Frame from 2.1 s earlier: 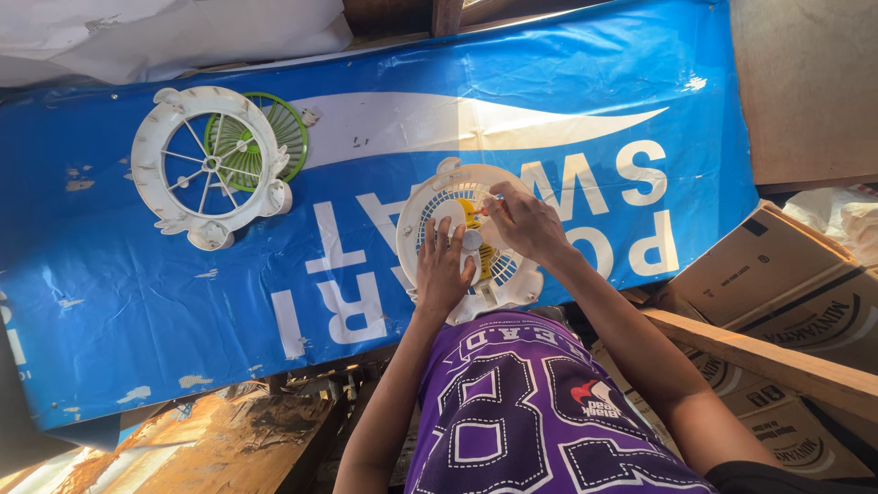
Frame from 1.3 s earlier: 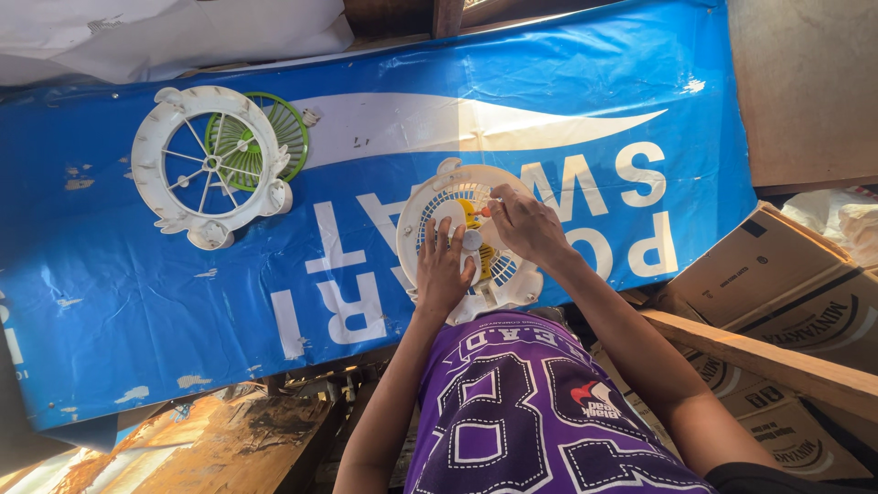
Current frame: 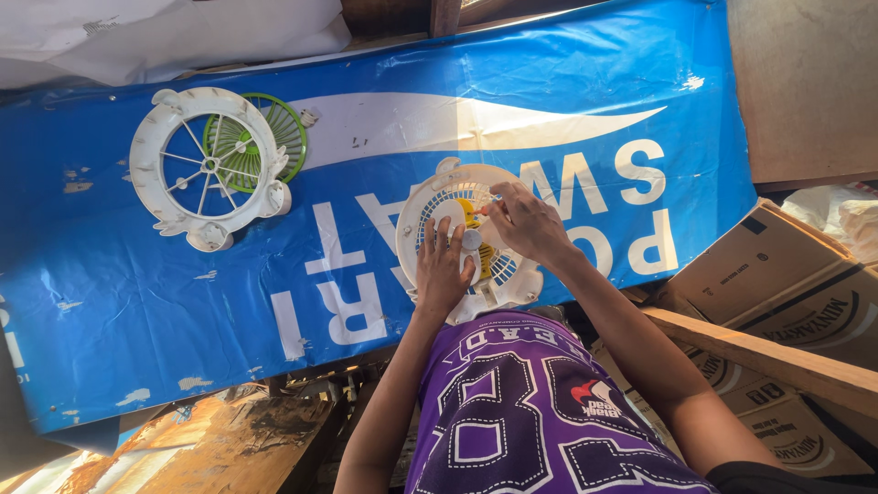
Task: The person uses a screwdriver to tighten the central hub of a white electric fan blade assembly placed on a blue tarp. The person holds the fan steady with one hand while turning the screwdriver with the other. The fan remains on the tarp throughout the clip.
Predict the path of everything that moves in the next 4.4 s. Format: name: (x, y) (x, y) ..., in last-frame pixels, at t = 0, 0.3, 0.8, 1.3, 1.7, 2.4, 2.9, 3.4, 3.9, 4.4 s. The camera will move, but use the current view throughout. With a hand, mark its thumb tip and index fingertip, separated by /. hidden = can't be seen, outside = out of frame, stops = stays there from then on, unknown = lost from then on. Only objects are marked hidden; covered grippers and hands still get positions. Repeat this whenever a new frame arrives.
left hand: (469, 260)/(460, 225) (468, 259)/(460, 226) (468, 260)/(459, 226) (468, 259)/(460, 225) (467, 242)/(462, 210) (507, 220)/(508, 202) (499, 228)/(512, 202) (502, 223)/(510, 203) (498, 232)/(512, 208) (497, 234)/(508, 205)
right hand: (493, 205)/(497, 191) (492, 209)/(494, 186) (492, 209)/(495, 190) (492, 205)/(493, 191) (482, 215)/(490, 201) (489, 246)/(509, 206) (494, 247)/(501, 217) stops

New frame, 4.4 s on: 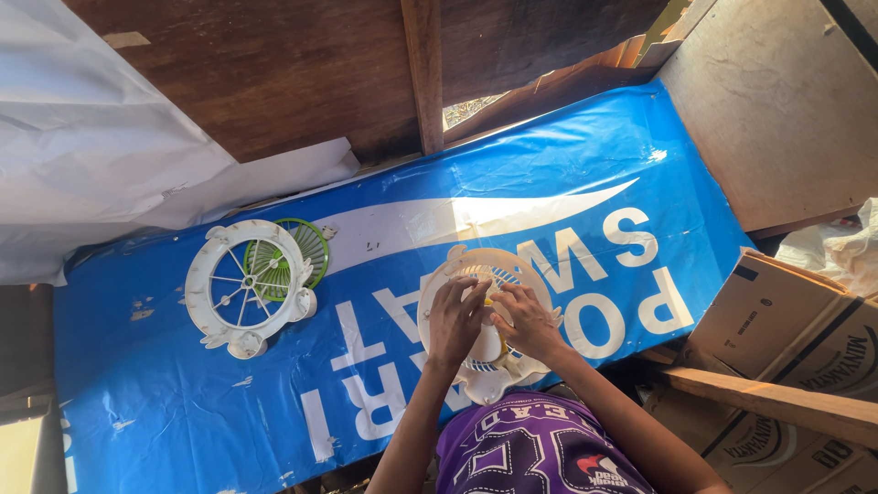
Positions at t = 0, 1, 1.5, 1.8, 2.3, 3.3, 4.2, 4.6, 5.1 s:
left hand: (485, 308)/(489, 281) (486, 306)/(489, 277) (484, 303)/(471, 270) (480, 337)/(469, 305) (480, 338)/(469, 306) (484, 339)/(479, 307) outside/(524, 447) outside outside
right hand: (493, 318)/(493, 296) (495, 318)/(494, 295) (482, 290)/(486, 281) (484, 279)/(488, 287) (491, 289)/(493, 282) (489, 290)/(492, 282) (486, 286)/(491, 274) (482, 290)/(482, 278) (481, 284)/(485, 284)

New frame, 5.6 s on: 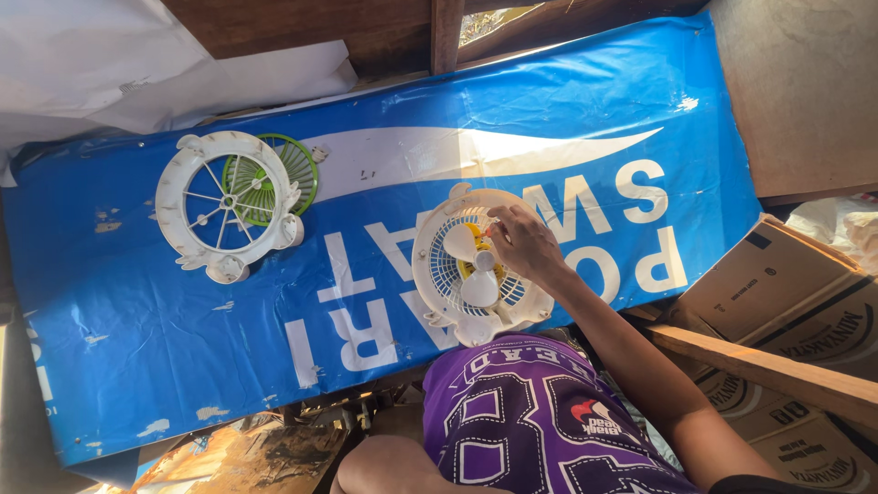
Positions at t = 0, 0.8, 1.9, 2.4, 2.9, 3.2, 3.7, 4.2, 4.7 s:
left hand: (515, 487)/(537, 451) (492, 278)/(485, 242) (475, 286)/(474, 252) stops

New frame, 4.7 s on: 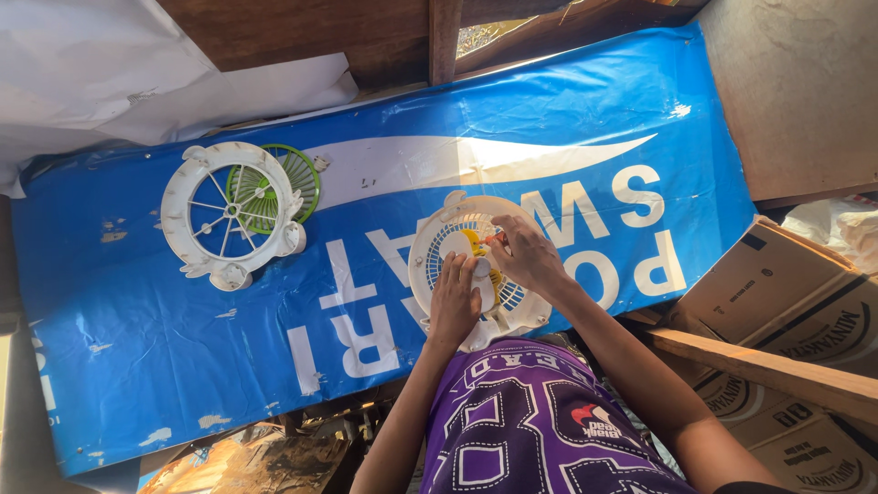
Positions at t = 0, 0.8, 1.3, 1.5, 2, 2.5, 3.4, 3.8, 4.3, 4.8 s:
left hand: (476, 293)/(474, 259) outside outside unknown
right hand: (493, 243)/(498, 224) (490, 243)/(495, 235) (492, 241)/(497, 236) (492, 240)/(496, 234) (493, 237)/(495, 232) (492, 235)/(496, 235) (489, 242)/(492, 228) (505, 244)/(507, 222) (521, 264)/(544, 226) (519, 277)/(527, 244)

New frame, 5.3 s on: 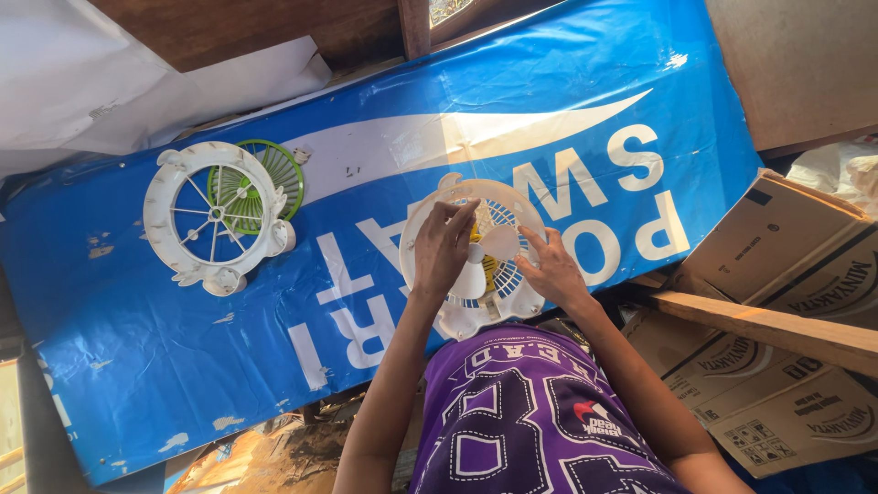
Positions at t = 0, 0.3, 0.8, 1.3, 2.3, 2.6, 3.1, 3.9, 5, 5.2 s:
right hand: (516, 261)/(521, 228) (515, 261)/(521, 229) (514, 253)/(538, 205) (480, 251)/(499, 204) (486, 249)/(509, 209) stops

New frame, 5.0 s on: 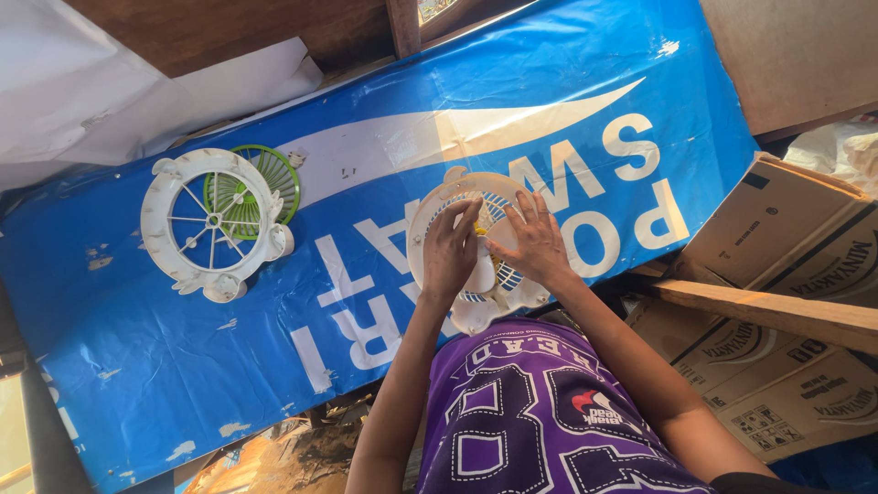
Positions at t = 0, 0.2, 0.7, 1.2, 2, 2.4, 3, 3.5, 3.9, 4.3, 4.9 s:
left hand: (473, 231)/(480, 201) (477, 227)/(482, 202) (474, 225)/(479, 202) (487, 227)/(477, 211) (487, 259)/(469, 228) (486, 262)/(469, 235) stops
right hand: (487, 247)/(507, 207) (487, 248)/(508, 208) (488, 248)/(508, 208) (488, 248)/(508, 208) (497, 214)/(498, 220) (492, 221)/(496, 211) stops

